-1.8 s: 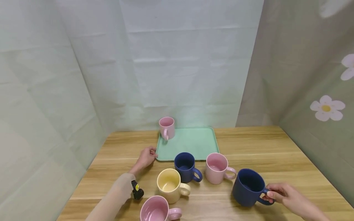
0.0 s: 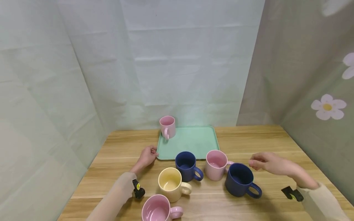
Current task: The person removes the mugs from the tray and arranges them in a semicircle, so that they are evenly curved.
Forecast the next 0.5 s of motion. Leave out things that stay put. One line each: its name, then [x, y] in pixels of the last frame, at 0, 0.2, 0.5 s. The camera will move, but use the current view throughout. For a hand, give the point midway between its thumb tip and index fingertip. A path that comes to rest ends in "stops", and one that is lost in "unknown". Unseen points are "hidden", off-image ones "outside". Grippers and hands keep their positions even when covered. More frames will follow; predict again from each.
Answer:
right hand: [244, 167] [229, 160] [214, 153]

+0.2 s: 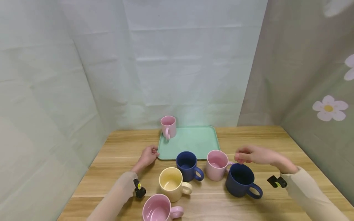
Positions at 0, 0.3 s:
right hand: [230, 160] [215, 153]

